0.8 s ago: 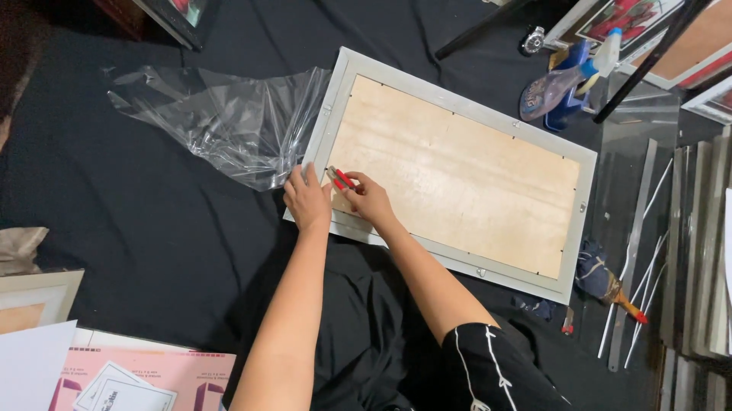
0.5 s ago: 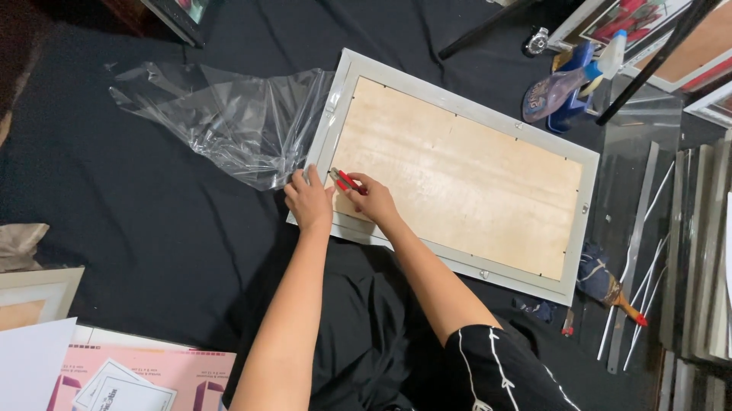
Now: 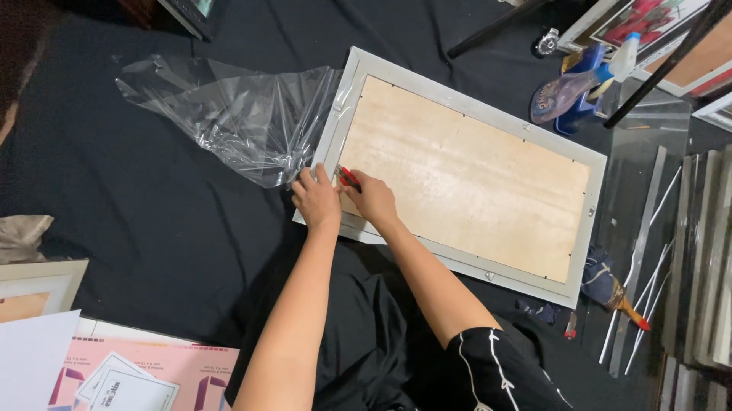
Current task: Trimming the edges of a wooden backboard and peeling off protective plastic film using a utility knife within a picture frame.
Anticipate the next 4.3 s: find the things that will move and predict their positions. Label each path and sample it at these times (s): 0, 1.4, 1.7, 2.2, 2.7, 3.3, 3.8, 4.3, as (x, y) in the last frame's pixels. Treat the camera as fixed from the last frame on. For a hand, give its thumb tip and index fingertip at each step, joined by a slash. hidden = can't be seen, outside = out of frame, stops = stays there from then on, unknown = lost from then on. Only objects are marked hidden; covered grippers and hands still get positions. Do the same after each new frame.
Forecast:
red utility knife: (349, 178) (373, 158) (384, 152) (378, 116) (381, 118) (369, 99) (381, 107) (392, 115)
left hand: (339, 188)/(318, 166) (326, 179)/(321, 165) (370, 197)/(365, 169) stops
right hand: (346, 190)/(350, 174) (372, 149)/(367, 145) (386, 149)/(392, 143) (383, 118)/(386, 112) (382, 119)/(385, 112) (372, 104)/(375, 103) (349, 87)/(356, 90) (407, 116)/(404, 111)

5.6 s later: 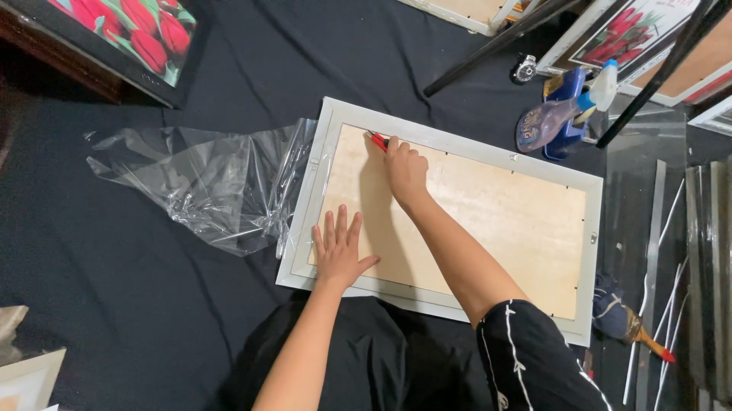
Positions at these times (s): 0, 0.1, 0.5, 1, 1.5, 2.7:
red utility knife: (381, 143) (382, 141) (386, 133) (389, 127) (391, 127) (457, 175)
left hand: (377, 257)/(357, 214) (377, 258)/(357, 215) (378, 258)/(357, 215) (379, 257)/(358, 215) (378, 255)/(357, 213) (432, 271)/(416, 223)
right hand: (390, 155)/(397, 146) (392, 150)/(399, 148) (388, 139)/(403, 134) (394, 130)/(407, 123) (398, 128)/(412, 127) (460, 185)/(461, 171)

